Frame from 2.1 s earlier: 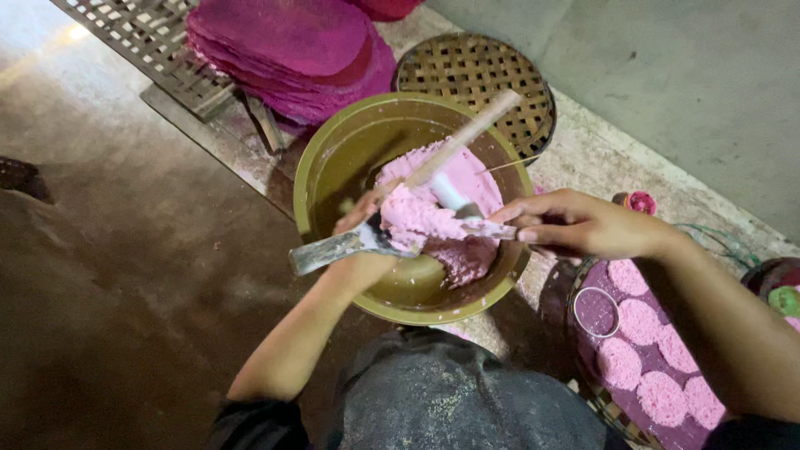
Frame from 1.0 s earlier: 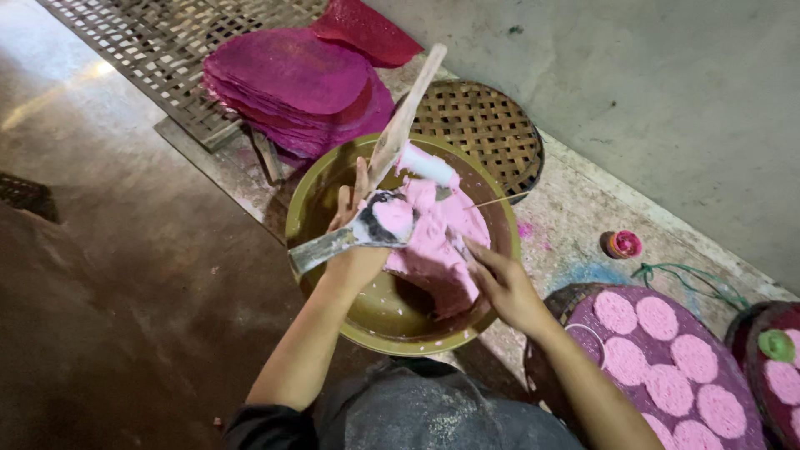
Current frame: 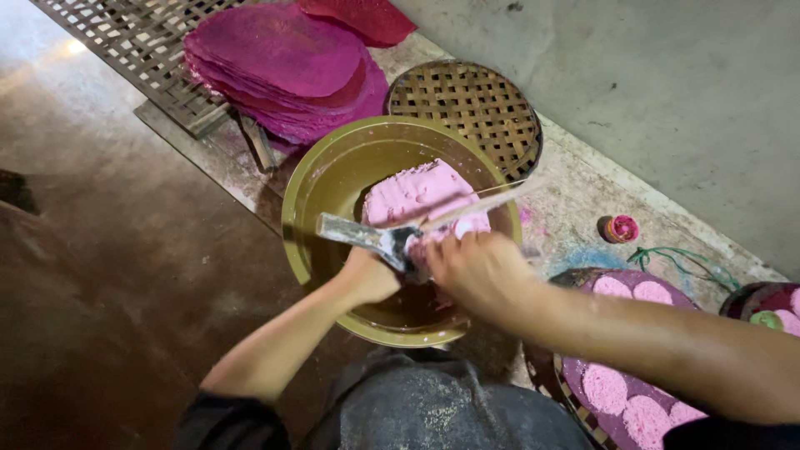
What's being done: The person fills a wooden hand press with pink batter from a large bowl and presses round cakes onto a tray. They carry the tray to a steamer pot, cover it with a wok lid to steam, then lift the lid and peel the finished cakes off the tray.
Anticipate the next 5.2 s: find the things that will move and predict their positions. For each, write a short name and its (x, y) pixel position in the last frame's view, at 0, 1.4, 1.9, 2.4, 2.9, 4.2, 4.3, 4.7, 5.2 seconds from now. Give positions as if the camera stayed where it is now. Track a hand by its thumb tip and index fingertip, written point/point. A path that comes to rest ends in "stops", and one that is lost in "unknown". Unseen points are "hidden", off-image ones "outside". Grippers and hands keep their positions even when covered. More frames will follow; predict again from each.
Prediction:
wooden hand press with brass barrel: (400, 238) (356, 200) (363, 186) (442, 238) (553, 370) (581, 319) (582, 323) (594, 315) (590, 327)
flat wooden spatula stick: hidden (398, 190) (422, 237) (456, 231) stops
left hand: (425, 254)/(432, 226) (377, 206)/(369, 177) (377, 194)/(360, 156) (437, 282)/(447, 277) (551, 386)/(555, 355) (525, 223)/(541, 230) (521, 233)/(540, 239) (547, 222)/(558, 234) (543, 232)/(557, 244)
right hand: (453, 268)/(447, 252) (464, 257)/(439, 206) (436, 260)/(426, 225) (542, 235)/(551, 161) outside/(706, 418) (632, 365)/(618, 398) (634, 365)/(617, 422) (639, 357)/(621, 367) (636, 362)/(626, 409)

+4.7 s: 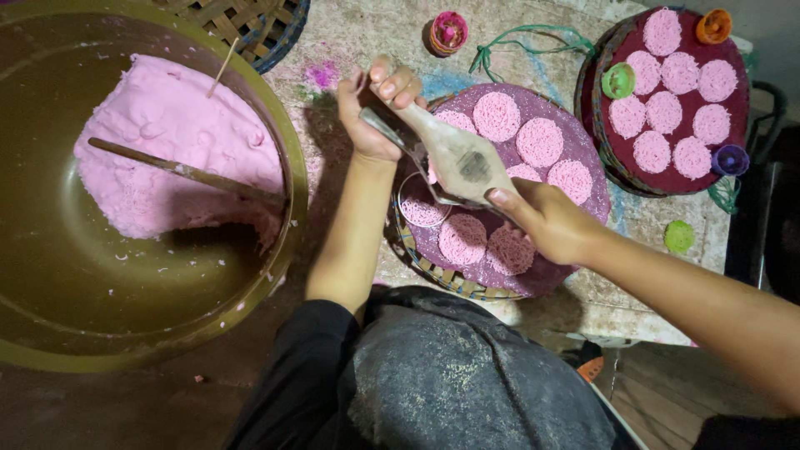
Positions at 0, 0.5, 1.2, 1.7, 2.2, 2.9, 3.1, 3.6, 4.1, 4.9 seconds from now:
wooden hand press with brass barrel: (454, 159) (455, 171) (459, 164) (623, 203) (631, 209) (650, 231) (663, 260) (608, 274) stops
white plastic ring mold: (424, 200) (424, 200) (424, 200) (431, 200) (427, 198) (404, 181) (334, 204) hidden hidden hidden
bamboo tray with purple liner and pink cakes: (502, 190) (502, 190) (502, 190) (502, 190) (502, 190) (502, 190) (502, 190) (502, 190) (460, 181) (659, 101)
green string loop: (724, 194) (724, 194) (724, 194) (724, 194) (724, 194) (724, 194) (724, 194) (724, 194) (724, 194) (704, 188)
left hand: (357, 74)/(374, 84) (359, 89)/(381, 97) (358, 73)/(400, 82) (427, 215)/(442, 193) (420, 227)/(418, 156) (394, 211)/(377, 145) (349, 220)/(315, 169) (338, 173)/(336, 146) (334, 140)/(333, 122) (571, 35)/(559, 37)
right hand: (496, 192)/(494, 199) (501, 192)/(509, 232) (504, 216)/(486, 209) (613, 280)/(574, 228) (610, 282)/(564, 238) (624, 300)/(597, 253) (604, 299)/(606, 304) (584, 290)/(614, 290) (533, 222)/(536, 199) (688, 159)/(696, 144)

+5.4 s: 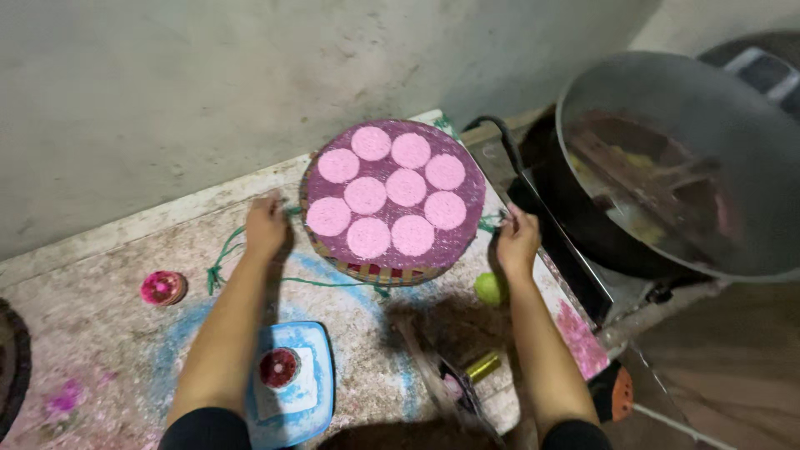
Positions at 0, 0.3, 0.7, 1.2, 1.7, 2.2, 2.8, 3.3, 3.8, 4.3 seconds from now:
bamboo tray with purple liner and pink cakes: (391, 200) (391, 200) (391, 200) (372, 215) (349, 238) stops
stacked bamboo trays with dark red liner and pink cakes: (381, 276) (381, 276) (381, 276) (360, 301) (322, 318) (327, 319) stops
green string loop: (238, 244) (243, 250) (247, 215) (209, 215) (187, 200) (173, 217) (186, 212) (188, 213) (195, 209) (195, 211)
green string loop: (492, 224) (494, 227) (495, 231) (466, 273) (445, 183) (474, 211) (462, 203) (470, 206) (479, 202) (491, 217)
left hand: (288, 199)/(285, 182) (279, 233)/(272, 226) (227, 191)/(242, 190) (174, 161)/(195, 160) (150, 146)/(166, 147) (122, 178)/(147, 180) (157, 167)/(175, 167) (152, 171)/(184, 170) (159, 146)/(191, 156) (165, 148)/(186, 162)
right hand: (508, 214)/(509, 195) (501, 228)/(509, 215) (499, 227)/(499, 225) (483, 294)/(474, 290) (447, 203)/(446, 186) (492, 221)/(482, 213) (471, 196)/(474, 197) (476, 208)/(481, 216) (508, 214)/(497, 217) (537, 251)/(543, 254)

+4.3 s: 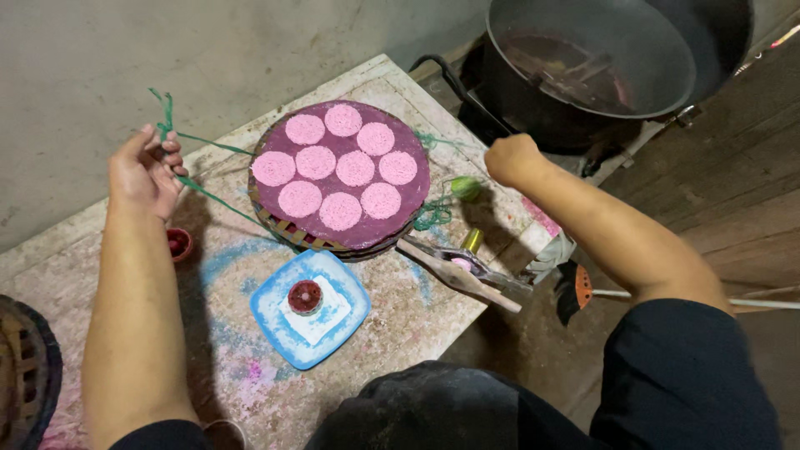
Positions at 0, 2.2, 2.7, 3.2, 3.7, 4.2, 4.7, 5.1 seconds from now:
bamboo tray with purple liner and pink cakes: (339, 175) (395, 67) (563, 10) (612, 34) (600, 53) stops
stacked bamboo trays with dark red liner and pink cakes: (338, 252) (414, 203) (554, 132) (623, 103) (575, 132) (575, 132) hidden hidden
green string loop: (196, 159) outside outside outside (496, 58) stops
green string loop: (450, 144) hidden hidden outside (764, 36) stops
metal wok lid with red knob: (719, 31) (719, 31) (719, 31) (719, 31) (719, 31) (686, 21) (667, 34) (651, 23)
left hand: (148, 107)/(170, 121) outside outside outside (355, 57)/(344, 64) (376, 196)/(352, 189) (359, 242)/(334, 232) (418, 179)/(398, 157)

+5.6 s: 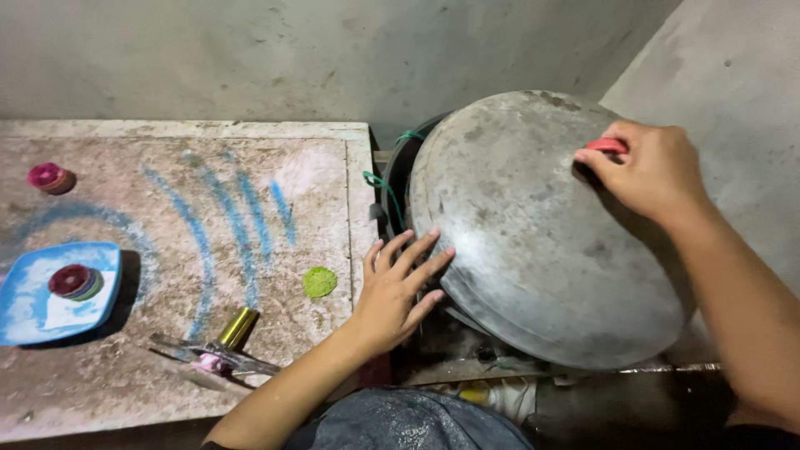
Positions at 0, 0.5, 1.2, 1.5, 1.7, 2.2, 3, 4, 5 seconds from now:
wooden hand press with brass barrel: (219, 357) (219, 357) (219, 357) (219, 357) (239, 360) (310, 340) (315, 278) (198, 290) (198, 290)
white plastic ring mold: hidden hidden hidden hidden outside outside outside outside (40, 317)
metal wok lid with red knob: (550, 229) (513, 230) (508, 229) (491, 232) (491, 232) hidden hidden hidden hidden
left hand: (442, 296)/(452, 251) (430, 278)/(429, 233) (426, 267)/(426, 224) (350, 302)/(344, 269) (275, 340)/(267, 314) (85, 384)/(68, 360) (27, 337)/(34, 328) outside outside
right hand: (580, 155)/(603, 147) (537, 155)/(560, 150) (547, 149)/(574, 148) (576, 161)/(604, 142) (481, 273)/(487, 263) (347, 376)/(362, 336) (339, 312)/(362, 288) outside (185, 243)/(202, 240)

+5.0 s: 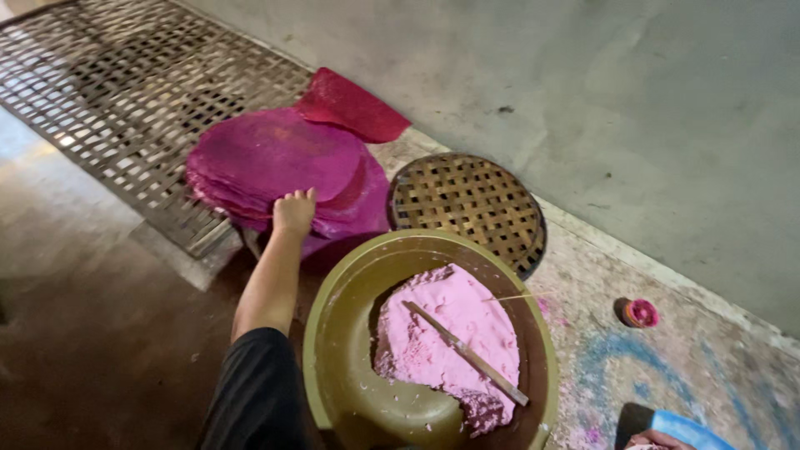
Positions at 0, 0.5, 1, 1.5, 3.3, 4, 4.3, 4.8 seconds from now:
white plastic ring mold: outside outside (541, 285) (519, 260) outside outside outside hidden
round woven bamboo tray: (465, 212) (465, 212) (465, 212) (474, 208) outside outside outside hidden
round magenta liner sheet: (275, 156) (317, 156) (318, 175) (318, 174) (636, 211) outside outside outside
left hand: (310, 199)/(313, 180) (357, 189)/(356, 166) (346, 221)/(342, 200) (345, 220)/(346, 214) (667, 267)/(677, 261) outside outside (288, 289)/(279, 275)
right hand: (640, 393)/(645, 394) (646, 399)/(643, 403) (545, 268)/(533, 263) (509, 238)/(517, 251) outside outside (702, 445)/(705, 433) (559, 311)/(557, 293)

